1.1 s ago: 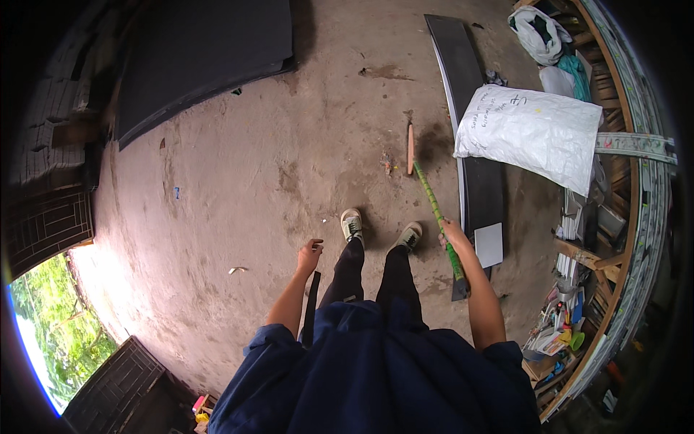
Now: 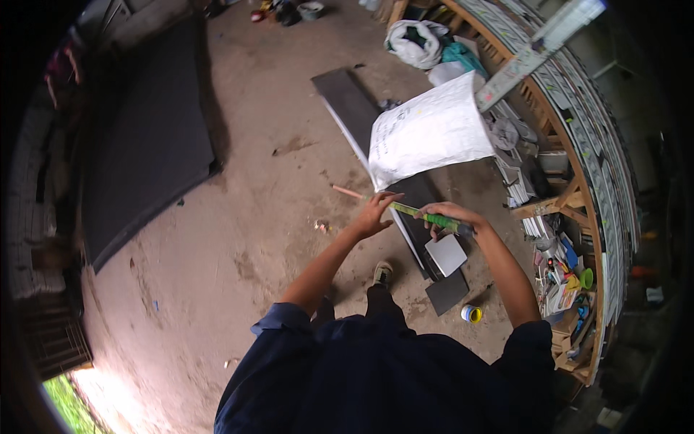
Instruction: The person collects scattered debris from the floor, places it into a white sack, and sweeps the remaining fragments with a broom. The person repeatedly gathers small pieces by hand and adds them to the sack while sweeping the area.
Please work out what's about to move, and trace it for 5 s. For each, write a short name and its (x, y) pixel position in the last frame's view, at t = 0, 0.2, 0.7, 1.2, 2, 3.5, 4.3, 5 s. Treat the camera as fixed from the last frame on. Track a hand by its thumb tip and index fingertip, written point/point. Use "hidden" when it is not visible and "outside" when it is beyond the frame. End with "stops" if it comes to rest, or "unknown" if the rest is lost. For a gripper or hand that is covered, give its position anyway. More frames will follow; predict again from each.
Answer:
broom with green handle: (399, 207) (416, 194) (410, 202) (410, 187) (456, 208) stops
left hand: (392, 221)/(399, 199) (433, 191)/(440, 178) (454, 175)/(451, 170) (453, 154)/(452, 146) (343, 220)/(336, 212) (307, 232)/(301, 222) stops
right hand: (429, 211)/(418, 216) (462, 185)/(450, 180) (463, 162)/(462, 161) (456, 141)/(458, 143) (381, 223)/(382, 215) (314, 225)/(310, 219) (322, 232)/(314, 223) (330, 230)/(320, 227)

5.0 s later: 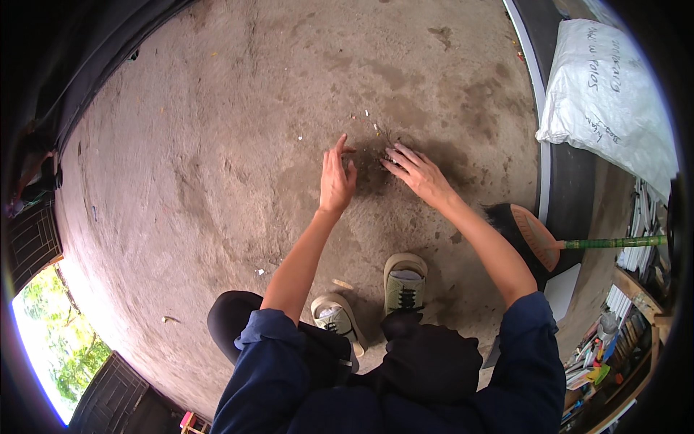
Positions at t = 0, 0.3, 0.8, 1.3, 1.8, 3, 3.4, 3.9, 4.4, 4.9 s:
small pile of debris: (374, 159) (377, 161) (385, 153) (631, 108) hidden hidden hidden hidden hidden hidden
white woven sack with handwriting: (607, 98) (607, 98) (607, 98) (607, 98) (607, 98) (607, 98) (607, 98) (627, 126) (649, 113) hidden
left hand: (351, 163)/(344, 136) (352, 165)/(348, 138) (369, 151)/(365, 133) (571, 24)/(591, 42) unknown
right hand: (407, 174)/(389, 160) (407, 174)/(395, 165) (401, 152)/(402, 142) unknown

